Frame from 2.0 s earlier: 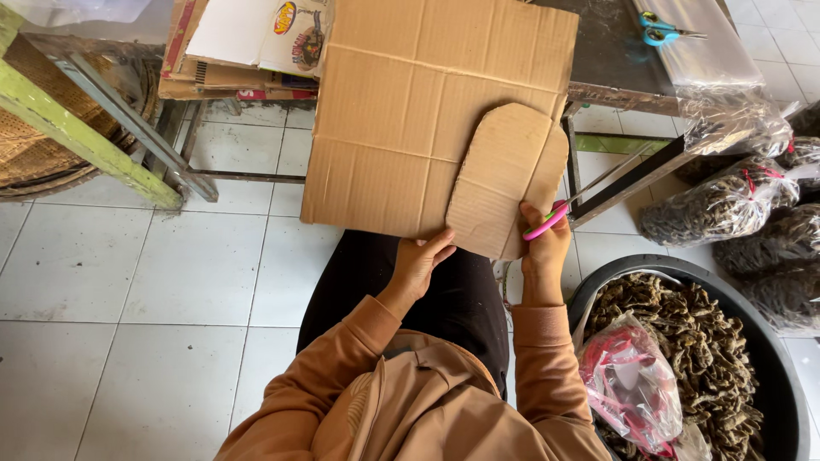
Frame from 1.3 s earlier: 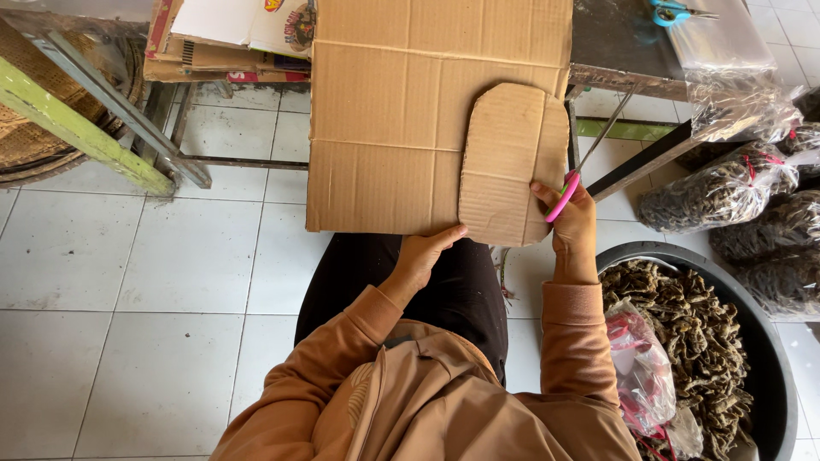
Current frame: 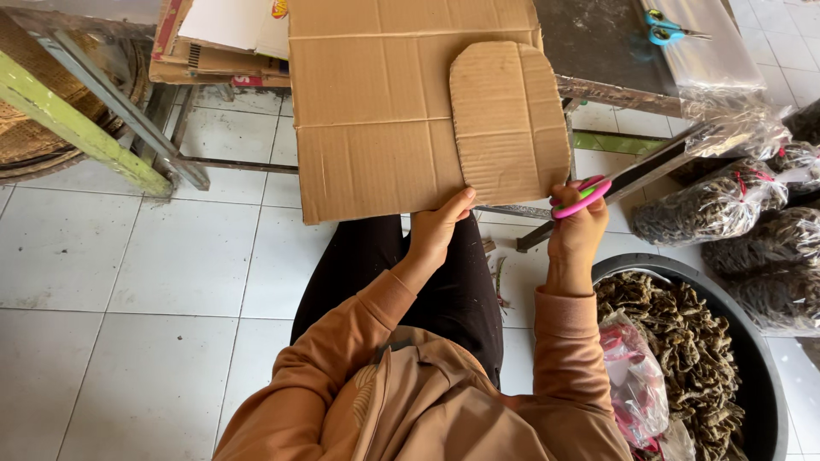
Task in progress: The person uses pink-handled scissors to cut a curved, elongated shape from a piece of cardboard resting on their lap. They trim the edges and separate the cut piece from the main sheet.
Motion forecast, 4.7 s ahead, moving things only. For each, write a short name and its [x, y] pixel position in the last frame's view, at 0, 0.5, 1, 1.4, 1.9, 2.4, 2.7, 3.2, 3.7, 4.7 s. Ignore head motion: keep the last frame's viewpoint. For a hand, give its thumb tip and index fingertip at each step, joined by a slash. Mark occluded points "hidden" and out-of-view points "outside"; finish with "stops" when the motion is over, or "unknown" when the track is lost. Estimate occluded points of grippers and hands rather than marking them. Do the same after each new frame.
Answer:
pink-handled scissors: [609, 183] [606, 201] [611, 171] [613, 163] [618, 164] [535, 288] [521, 284] [524, 249] [525, 249] [501, 258]
oval cardboard template: [509, 124] [502, 117] [513, 124] [517, 128] [515, 133] [519, 131] [518, 131] [522, 137] stops
left hand: [469, 192]/[469, 194] [467, 186]/[466, 191] [452, 192]/[461, 188] [450, 199]/[454, 195] [458, 205]/[459, 198] [465, 205]/[464, 201] [464, 207]/[466, 204] [466, 211]/[468, 210] stops
right hand: [560, 190]/[571, 187] [574, 196]/[568, 204] [565, 169]/[576, 178] [564, 177]/[577, 175] [568, 177]/[575, 177] [543, 303]/[516, 320] [536, 309]/[524, 317] [536, 267]/[539, 285] [531, 277]/[543, 284] [493, 272]/[501, 288]

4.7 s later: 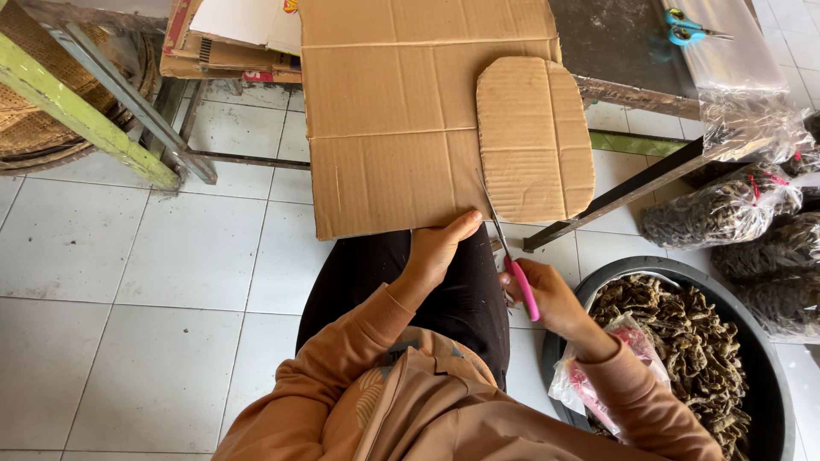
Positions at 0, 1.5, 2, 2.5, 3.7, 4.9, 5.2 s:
pink-handled scissors: [509, 260] [463, 209] [433, 222] [395, 232] [457, 264] [507, 331] [497, 307]
large brown cardboard sheet: [433, 95] [387, 70] [382, 98] [330, 102] [408, 117] [369, 58] [409, 91]
oval cardboard template: [534, 140] [508, 156] [491, 182] [508, 199] [508, 199] [508, 199] hidden
left hand: [474, 214]/[475, 212] [412, 186]/[421, 188] [380, 207]/[391, 210] [342, 221]/[354, 225] [406, 248]/[415, 250] [255, 122]/[259, 127] [283, 150]/[281, 149]
right hand: [501, 274]/[508, 291] [462, 219]/[450, 238] [432, 225]/[417, 251] [390, 237]/[376, 260] [457, 263]/[429, 279] [498, 353]/[487, 335] [506, 339]/[477, 329]

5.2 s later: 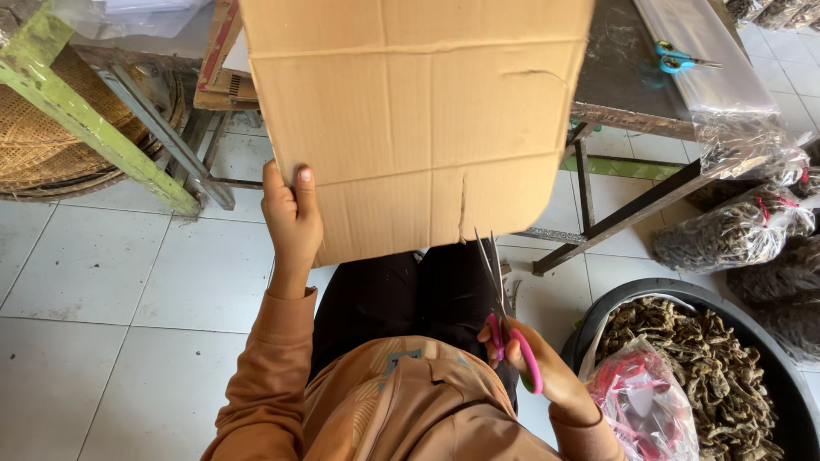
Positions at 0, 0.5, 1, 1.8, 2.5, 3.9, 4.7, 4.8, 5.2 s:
pink-handled scissors: [501, 316] [491, 322] [498, 298] [475, 306] [497, 328] [519, 306] [522, 280] [522, 278] [518, 273]
large brown cardboard sheet: [416, 115] [425, 131] [453, 166] [424, 173] [421, 158] [440, 166] [483, 177] [478, 177] [473, 176]
left hand: [303, 167]/[301, 168] [291, 179]/[286, 178] [324, 225]/[318, 227] [307, 213]/[305, 218] [275, 221]/[267, 206] [328, 225]/[320, 220] [347, 234]/[343, 240] stops
right hand: [510, 345]/[483, 339] [487, 340]/[485, 342] [498, 317]/[483, 321] [475, 331]/[460, 325] [519, 354]/[489, 356] [540, 332]/[509, 344] [513, 302]/[500, 288] [515, 295]/[500, 284] [522, 298]/[503, 303]

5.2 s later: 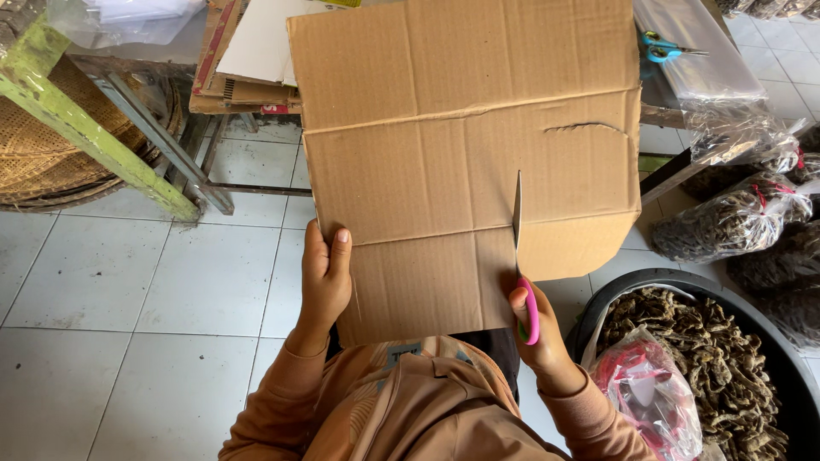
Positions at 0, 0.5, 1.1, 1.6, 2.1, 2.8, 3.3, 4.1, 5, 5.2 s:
pink-handled scissors: [520, 265] [518, 262] [509, 259] [509, 252] [514, 245] [492, 247] [463, 264] [466, 287] [536, 303] [542, 287]
large brown cardboard sheet: [471, 169] [470, 166] [468, 171] [469, 174] [483, 169] [476, 159] [451, 193] [460, 204] [362, 113] [364, 113]
left hand: [344, 230]/[345, 237] [348, 233]/[344, 234] [345, 229]/[337, 235] [348, 229]/[340, 227] [355, 219]/[357, 217] [437, 166]/[438, 168] [441, 182]/[442, 184] [465, 228]/[466, 230] [376, 180]/[371, 173] [367, 168]/[365, 179]
right hand: [525, 289]/[506, 295] [512, 281]/[505, 292] [503, 285]/[506, 300] [506, 271]/[507, 289] [510, 265]/[509, 280] [494, 259]/[470, 272] [475, 274]/[421, 281] [484, 327]/[422, 302] [521, 334]/[519, 302] [546, 306]/[527, 308]

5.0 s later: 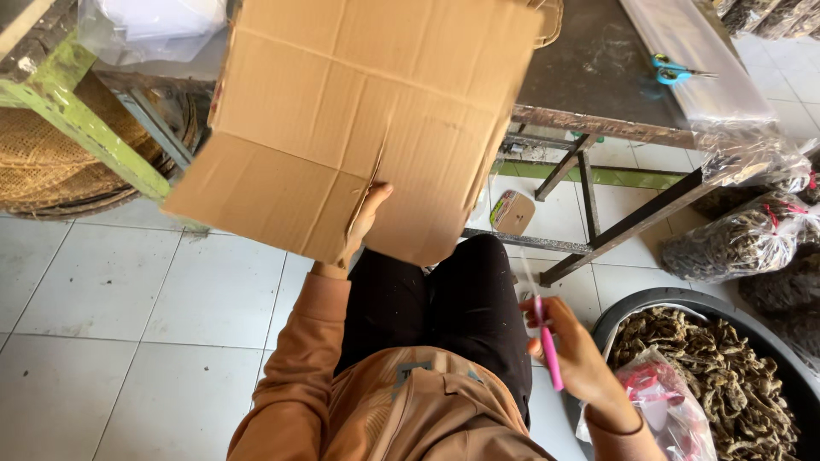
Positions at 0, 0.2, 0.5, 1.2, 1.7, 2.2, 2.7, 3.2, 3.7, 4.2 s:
pink-handled scissors: [541, 314] [547, 297] [529, 307] [522, 313] [510, 294] [506, 293] [504, 307] [497, 311] [516, 326] [511, 310]
large brown cardboard sheet: [372, 122] [374, 122] [403, 122] [451, 126] [434, 134] [443, 136] [452, 137] [475, 145] [429, 117] [456, 147]
left hand: [383, 188]/[379, 181] [375, 176]/[373, 186] [398, 175]/[398, 172] [430, 194]/[424, 200] [429, 210]/[429, 190] [430, 188]/[426, 193] [436, 192]/[425, 215] [428, 191]/[409, 215] [413, 173]/[404, 160] [442, 217]/[437, 214]
right hand: [526, 344]/[524, 312] [551, 317]/[532, 318] [543, 326]/[526, 337] [540, 318]/[519, 345] [515, 313]/[502, 325] [497, 316]/[500, 328] [523, 333]/[482, 330] [475, 329]/[493, 292] [539, 337]/[500, 356] [515, 334]/[495, 328]

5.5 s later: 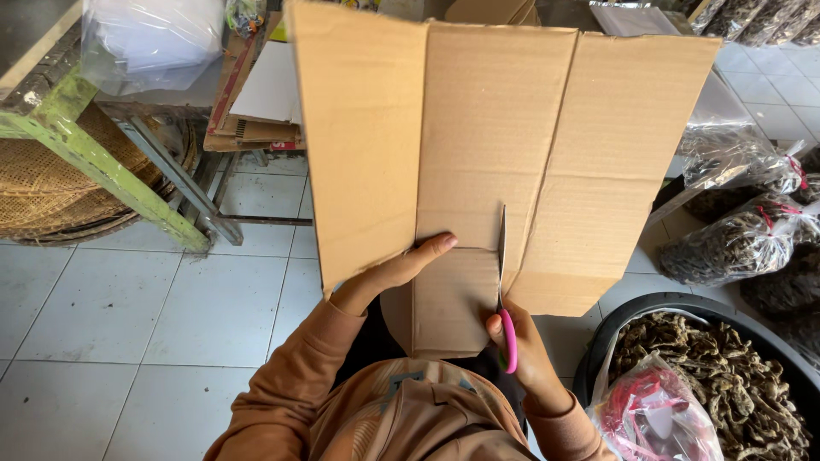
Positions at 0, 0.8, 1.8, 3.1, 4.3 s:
pink-handled scissors: [502, 303] [490, 320] [497, 329] [500, 319] [499, 334]
large brown cardboard sheet: [484, 173] [503, 189] [483, 202] [488, 189] [445, 208]
left hand: [450, 244]/[441, 226] [441, 244]/[442, 226] [427, 226]/[402, 247] [418, 211]/[412, 234] [400, 233]/[386, 274]
right hand: [495, 323]/[476, 313] [492, 347]/[482, 348] [508, 354]/[513, 365] [519, 335]/[510, 349] [506, 347]/[511, 365]

